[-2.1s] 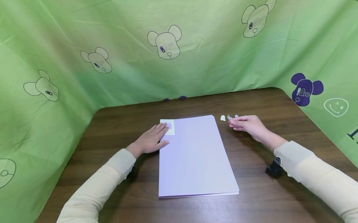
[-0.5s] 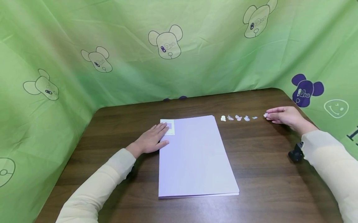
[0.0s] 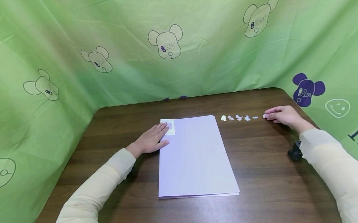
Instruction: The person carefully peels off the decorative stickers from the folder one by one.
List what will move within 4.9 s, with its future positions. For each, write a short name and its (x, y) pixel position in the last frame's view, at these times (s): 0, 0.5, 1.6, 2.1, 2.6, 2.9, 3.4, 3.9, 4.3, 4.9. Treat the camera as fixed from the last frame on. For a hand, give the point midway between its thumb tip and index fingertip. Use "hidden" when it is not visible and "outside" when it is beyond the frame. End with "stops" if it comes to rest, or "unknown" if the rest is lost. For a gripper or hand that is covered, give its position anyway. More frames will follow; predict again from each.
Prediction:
right hand: (272, 116) (272, 116) (273, 113) (265, 108) (247, 110) (234, 118) (223, 139) (222, 146) stops

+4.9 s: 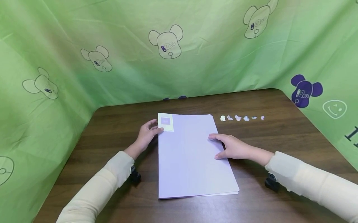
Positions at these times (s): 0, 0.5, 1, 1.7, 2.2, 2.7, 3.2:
lavender folder: (194, 152) (192, 151) (186, 144) (177, 113) (184, 111) (197, 130) (196, 132)
left hand: (170, 124) (170, 123) (165, 113) (151, 102) (159, 113) (170, 145) (176, 151)
right hand: (221, 146) (218, 144) (207, 138) (223, 108) (232, 102) (229, 115) (230, 118)

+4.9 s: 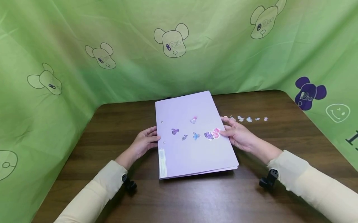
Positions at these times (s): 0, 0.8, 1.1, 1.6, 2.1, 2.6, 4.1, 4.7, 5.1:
lavender folder: (192, 133) (187, 142) (187, 143) stops
large purple and pink pony sticker: (212, 134) (212, 134) (212, 134) (212, 134) (212, 134) (212, 134) (212, 134) (212, 134) (205, 148)
left hand: (169, 132) (167, 138) (167, 138) (167, 140) (166, 140) (166, 140) (171, 133) (174, 134) (174, 134)
right hand: (228, 125) (225, 137) (225, 139) (224, 140) (224, 140) (224, 141) (220, 138) (216, 148) (213, 151)

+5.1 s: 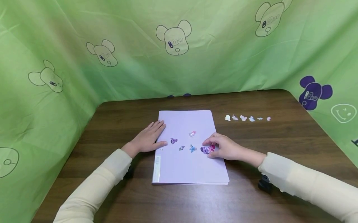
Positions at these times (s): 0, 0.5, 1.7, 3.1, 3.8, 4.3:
large purple and pink pony sticker: (208, 149) (208, 149) (208, 149) (208, 142) (213, 139) (220, 134)
right hand: (215, 151) (214, 152) (214, 153) (218, 141) (224, 134) (232, 131)

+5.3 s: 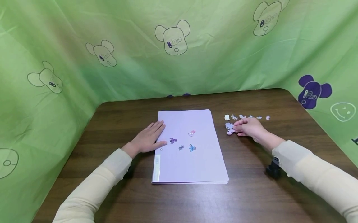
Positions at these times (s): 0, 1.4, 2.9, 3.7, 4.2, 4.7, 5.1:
right hand: (241, 127) (243, 126) (225, 126) (205, 130) (202, 133) stops

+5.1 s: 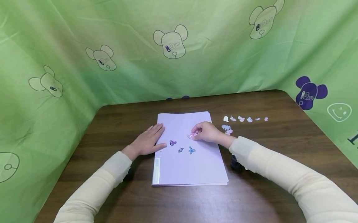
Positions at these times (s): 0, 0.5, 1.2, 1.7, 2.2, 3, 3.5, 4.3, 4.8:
pink and white sticker: (191, 136) (191, 136) (191, 138) (195, 135) (193, 131) (206, 130) (214, 128) (236, 125) (238, 128)
right hand: (202, 136) (202, 136) (202, 138) (203, 134) (205, 133) (216, 130) (225, 128) (246, 127) (249, 130)

